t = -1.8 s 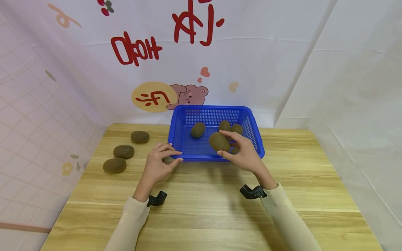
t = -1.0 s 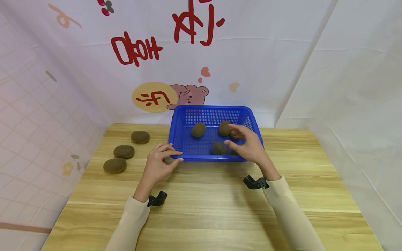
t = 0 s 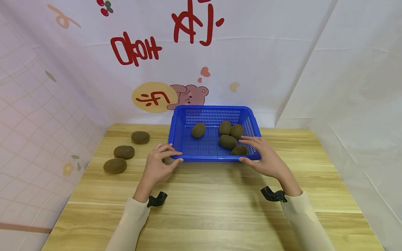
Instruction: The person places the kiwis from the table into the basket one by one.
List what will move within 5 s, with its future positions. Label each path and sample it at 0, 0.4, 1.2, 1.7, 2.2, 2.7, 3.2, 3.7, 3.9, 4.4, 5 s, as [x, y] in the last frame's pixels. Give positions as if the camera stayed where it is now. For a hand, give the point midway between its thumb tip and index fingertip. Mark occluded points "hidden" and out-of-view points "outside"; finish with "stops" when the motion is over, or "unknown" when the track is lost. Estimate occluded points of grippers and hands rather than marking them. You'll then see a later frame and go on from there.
brown kiwi: [168, 160] [168, 160] [168, 160] [168, 160] [168, 160] [168, 160] [158, 157] [157, 157] [158, 156] [156, 148] [156, 140]
left hand: [182, 158] [182, 159] [182, 159] [181, 158] [172, 152] [163, 151] [159, 153] [159, 155] [158, 154] [156, 146] [156, 138]
right hand: [241, 151] [245, 158] stops

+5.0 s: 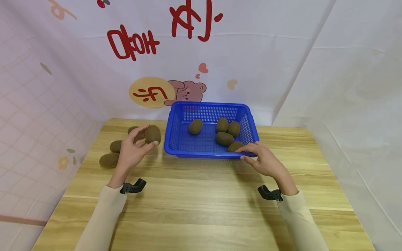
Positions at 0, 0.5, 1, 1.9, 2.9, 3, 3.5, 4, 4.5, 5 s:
brown kiwi: [153, 135] [160, 129] [171, 128] [193, 139] stops
left hand: [153, 134] [160, 129] [172, 128] [172, 125] [143, 135] [140, 136] [125, 144] [113, 154] stops

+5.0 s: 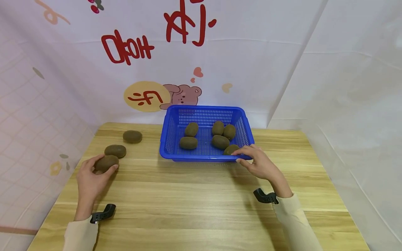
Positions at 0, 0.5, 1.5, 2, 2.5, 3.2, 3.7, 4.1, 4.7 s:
brown kiwi: [107, 164] [111, 158] [135, 146] [146, 139] [157, 133] [171, 133] [193, 151] stops
left hand: [109, 161] [114, 157] [138, 145] [150, 139] [160, 133] [175, 134] [170, 131] [158, 127] [141, 130]

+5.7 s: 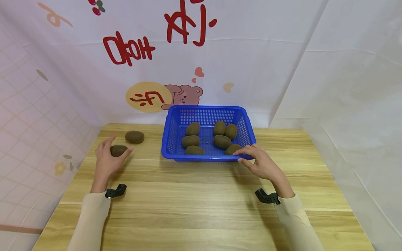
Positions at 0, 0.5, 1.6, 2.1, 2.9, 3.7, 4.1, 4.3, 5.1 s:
brown kiwi: [118, 151] [118, 151] [126, 144] [133, 139] [151, 132] [170, 135] [181, 149] stops
left hand: [121, 142] [121, 149] [130, 144] [136, 139] [155, 132] [175, 136] [178, 136] [174, 134] [155, 126]

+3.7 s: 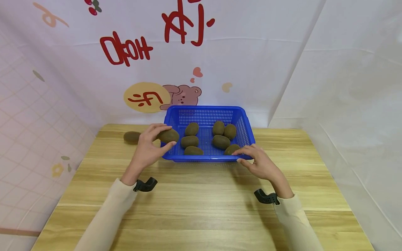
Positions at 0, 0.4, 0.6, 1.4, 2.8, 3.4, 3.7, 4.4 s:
brown kiwi: [168, 136] [180, 149] stops
brown kiwi: [132, 137] [132, 137] [132, 137] [132, 137] [132, 138] [133, 137] [136, 134] [142, 125]
left hand: [173, 136] [176, 137] [172, 134] [153, 126] [134, 134] [135, 134] [138, 132] [145, 124]

